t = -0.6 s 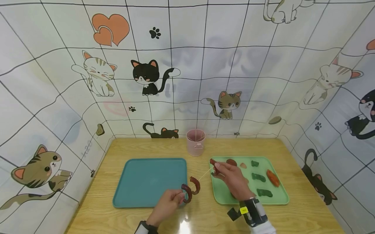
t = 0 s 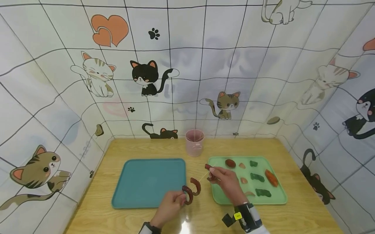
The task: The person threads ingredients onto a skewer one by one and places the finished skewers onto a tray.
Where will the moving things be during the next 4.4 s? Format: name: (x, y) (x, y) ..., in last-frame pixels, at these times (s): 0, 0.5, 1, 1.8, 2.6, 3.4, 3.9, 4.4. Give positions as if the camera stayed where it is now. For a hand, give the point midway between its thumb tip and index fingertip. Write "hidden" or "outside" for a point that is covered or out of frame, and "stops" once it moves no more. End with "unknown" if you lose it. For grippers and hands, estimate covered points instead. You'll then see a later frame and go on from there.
wooden skewer with dark red curved pieces: (193, 189) (193, 186) (192, 186) (189, 185) (172, 176) (178, 178) (177, 180) (177, 181)
dark red curved food piece: (209, 169) (202, 172) (201, 172) (197, 171) (175, 166) (180, 170) (179, 171) (178, 173)
left hand: (186, 202) (187, 199) (185, 200) (185, 197) (171, 192) (179, 193) stops
right hand: (212, 170) (205, 174) (204, 175) (200, 174) (192, 175) (188, 184) stops

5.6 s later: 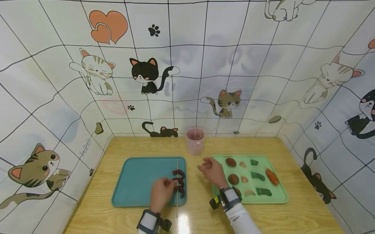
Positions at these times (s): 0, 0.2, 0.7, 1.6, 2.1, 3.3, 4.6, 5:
thin wooden skewer: hidden hidden hidden (208, 133) (213, 131) (226, 142) (199, 177) (194, 174)
left hand: (177, 183) (178, 174) (187, 146) (195, 139) (195, 139) (192, 151) (186, 196) (183, 197)
right hand: (203, 162) (208, 156) (215, 138) (212, 133) (217, 129) (224, 143) (207, 171) (212, 167)

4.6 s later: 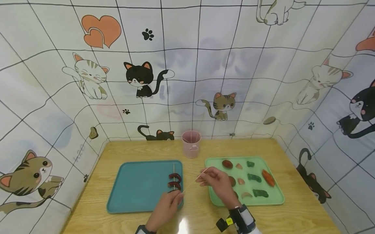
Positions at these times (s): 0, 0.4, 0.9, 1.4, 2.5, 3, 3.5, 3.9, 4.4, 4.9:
thin wooden skewer: (196, 180) (191, 177) (182, 180) (181, 180) (184, 182) (191, 185) (195, 183) stops
green pepper piece: (254, 177) (254, 177) (253, 177) (252, 177) (242, 164) (227, 160) (216, 161) (212, 163) stops
left hand: (183, 200) (179, 200) (174, 201) (173, 201) (175, 202) (179, 207) stops
right hand: (203, 174) (209, 170) (242, 162) (258, 175) (244, 165) (232, 160) (218, 161) (215, 162) (215, 165) (215, 167)

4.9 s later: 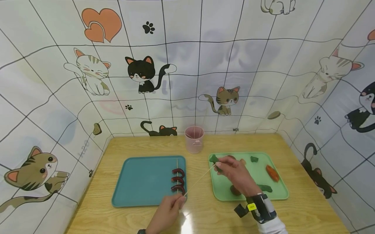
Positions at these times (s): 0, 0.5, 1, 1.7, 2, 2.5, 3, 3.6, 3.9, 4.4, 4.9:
thin wooden skewer: (199, 178) (199, 178) (198, 178) (198, 179) (198, 178) (197, 176) (192, 177) (182, 170) (180, 169) (180, 171) (182, 174)
green pepper piece: (214, 161) (214, 159) (209, 165) (193, 178) (193, 180) (187, 183) (186, 184) (175, 180) (173, 180) (172, 183) (173, 185)
left hand: (185, 203) (185, 202) (185, 201) (189, 197) (189, 198) (190, 196) (186, 194) (176, 190) (174, 190) (172, 193) (173, 194)
right hand: (218, 163) (217, 161) (212, 168) (196, 180) (195, 183) (190, 186) (206, 175) (246, 171) (260, 181) (265, 188) (265, 183)

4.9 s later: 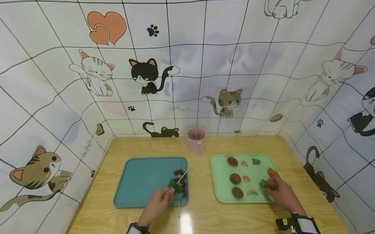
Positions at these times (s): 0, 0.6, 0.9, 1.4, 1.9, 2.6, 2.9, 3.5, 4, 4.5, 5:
thin wooden skewer: (184, 175) (186, 179) (191, 179) (199, 181) (202, 180) (200, 180) (201, 181) (200, 181) (194, 179) (186, 180) (184, 182)
green pepper piece: (175, 186) (179, 186) (181, 188) (187, 192) (189, 193) (189, 192) (192, 191) (191, 191) (187, 190) (178, 189) (177, 190)
green pepper piece: (265, 185) (257, 167) (247, 161) (228, 159) (223, 162) (216, 164) (208, 171) (201, 177) (197, 176) (188, 176) (186, 178)
left hand: (175, 196) (179, 198) (182, 199) (185, 203) (187, 204) (187, 203) (190, 203) (190, 202) (186, 200) (179, 200) (177, 201)
right hand: (267, 185) (259, 168) (250, 162) (232, 160) (224, 163) (218, 167) (211, 175) (205, 180) (215, 171) (243, 159) (255, 159)

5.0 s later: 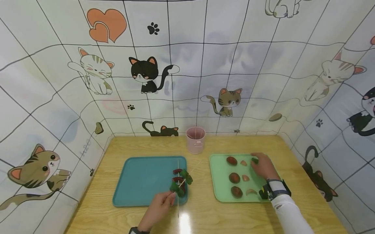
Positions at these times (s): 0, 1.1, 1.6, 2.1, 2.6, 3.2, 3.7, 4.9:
thin wooden skewer: (184, 181) (184, 181) (188, 182) (197, 184) (201, 184) stops
green pepper piece: (176, 189) (176, 189) (179, 191) (187, 196) (191, 196) (192, 195) (193, 196) (190, 198)
green pepper piece: (186, 177) (186, 177) (190, 178) (198, 182) (202, 182) (203, 182) (204, 182) (201, 185)
small green pepper piece: (255, 161) (248, 162) (236, 159) (225, 161) (220, 164) (219, 165) (220, 164) (215, 171)
left hand: (177, 200) (176, 201) (179, 202) (187, 206) (190, 206) (191, 207) (192, 207) (189, 209)
right hand: (254, 158) (251, 163) (239, 157) (228, 160) (225, 163) (224, 164) (224, 165) (218, 171)

